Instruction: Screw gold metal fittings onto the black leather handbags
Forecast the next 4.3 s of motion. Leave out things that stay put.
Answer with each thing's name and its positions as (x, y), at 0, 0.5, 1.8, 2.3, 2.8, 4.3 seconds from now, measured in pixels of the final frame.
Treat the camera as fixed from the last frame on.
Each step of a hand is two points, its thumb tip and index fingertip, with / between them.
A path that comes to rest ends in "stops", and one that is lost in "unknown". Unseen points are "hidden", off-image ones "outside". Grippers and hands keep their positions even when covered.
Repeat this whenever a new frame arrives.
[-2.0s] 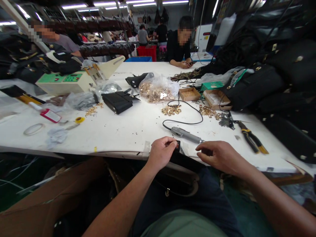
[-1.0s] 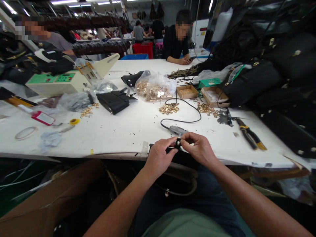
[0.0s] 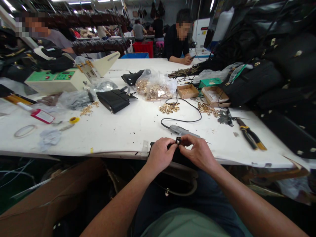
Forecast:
black leather handbag with beige lining: (176, 172) (176, 172) (177, 172) (179, 178) (180, 182) (173, 173)
small gold metal fitting: (178, 141) (178, 141) (179, 139) (180, 144) (182, 149) (174, 143)
left hand: (176, 145)/(178, 146) (175, 145)/(179, 145) (175, 144)/(176, 146) (178, 149)/(177, 152) (179, 161)/(177, 156) (172, 145)/(173, 145)
right hand: (182, 146)/(179, 144) (182, 146)/(179, 144) (181, 145)/(179, 143) (184, 144)/(180, 141) (187, 148)/(184, 148) (175, 144)/(173, 145)

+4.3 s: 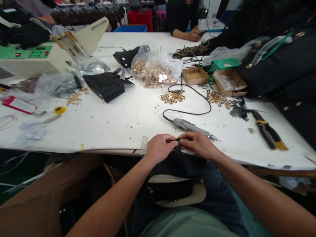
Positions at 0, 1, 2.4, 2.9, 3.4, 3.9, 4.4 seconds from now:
left hand: (176, 143)/(176, 143) (175, 141)/(176, 143) (178, 154)/(179, 150) (178, 155)/(177, 151) (177, 155)/(179, 150) (176, 156)/(179, 151) (176, 156)/(178, 152)

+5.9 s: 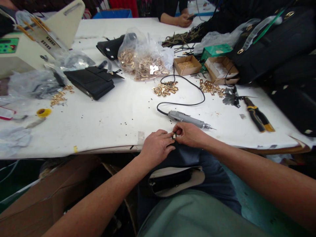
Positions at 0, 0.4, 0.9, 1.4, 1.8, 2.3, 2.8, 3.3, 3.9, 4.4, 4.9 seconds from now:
black leather handbag with beige lining: (177, 170) (177, 170) (176, 170) (180, 161) (181, 155) (180, 164) (178, 170) stops
right hand: (177, 138)/(175, 134) (178, 137)/(175, 134) (177, 136)/(174, 129) (215, 113)/(212, 113) (221, 92)/(223, 93) (228, 85)/(225, 90) (179, 129)/(179, 134) (179, 131)/(177, 132) (175, 133)/(174, 130) (175, 132)/(174, 134) (173, 133)/(173, 133)

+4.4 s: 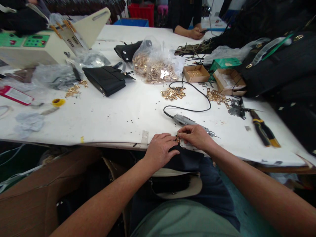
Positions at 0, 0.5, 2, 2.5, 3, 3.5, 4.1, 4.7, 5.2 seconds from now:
black leather handbag with beige lining: (177, 173) (177, 173) (178, 172) (178, 173) (182, 168) (181, 168) (182, 168) (182, 170) (177, 175)
grey corded electric screwdriver: (191, 124) (191, 124) (191, 124) (191, 124) (189, 121) (234, 99) (253, 97) (255, 98) (207, 117)
right hand: (179, 135)/(177, 137) (177, 136)/(177, 136) (180, 135)/(178, 137) (180, 136)/(178, 137) (188, 130)/(187, 122) (241, 100)/(229, 103) (240, 93)/(239, 101) (242, 93)/(241, 101) (199, 110)/(198, 117)

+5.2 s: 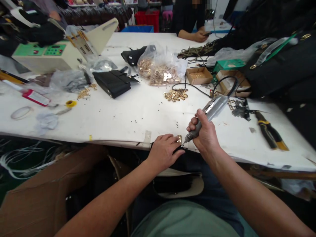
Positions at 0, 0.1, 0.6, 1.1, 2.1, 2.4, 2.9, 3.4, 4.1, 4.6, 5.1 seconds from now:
grey corded electric screwdriver: (207, 117) (206, 117) (203, 118) (203, 119) (205, 120) (204, 120) (205, 120) (210, 114) (199, 112) (188, 111) (194, 110)
right hand: (198, 110)/(199, 118) (197, 110)/(197, 117) (193, 110)/(194, 119) (193, 113)/(194, 122) (195, 113)/(195, 122) (195, 114)/(195, 123) (195, 114)/(194, 123) (199, 108)/(199, 116) (182, 112)/(184, 120) (174, 120)/(179, 126) (179, 113)/(180, 120)

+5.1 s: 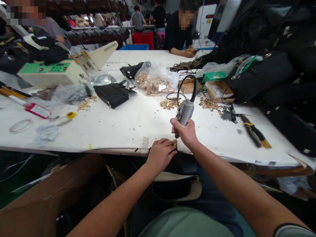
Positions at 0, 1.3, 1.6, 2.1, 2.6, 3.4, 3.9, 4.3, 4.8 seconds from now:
grey corded electric screwdriver: (184, 117) (230, 106) (228, 107) (193, 121) (192, 121) (192, 123) (191, 122) stops
right hand: (170, 119)/(172, 126) (219, 104)/(218, 112) (219, 103)/(217, 110) (184, 117)/(184, 124) (183, 119)/(183, 126) (183, 120)/(183, 128) (182, 120)/(182, 128) (178, 122)/(179, 129) (178, 122)/(178, 130)

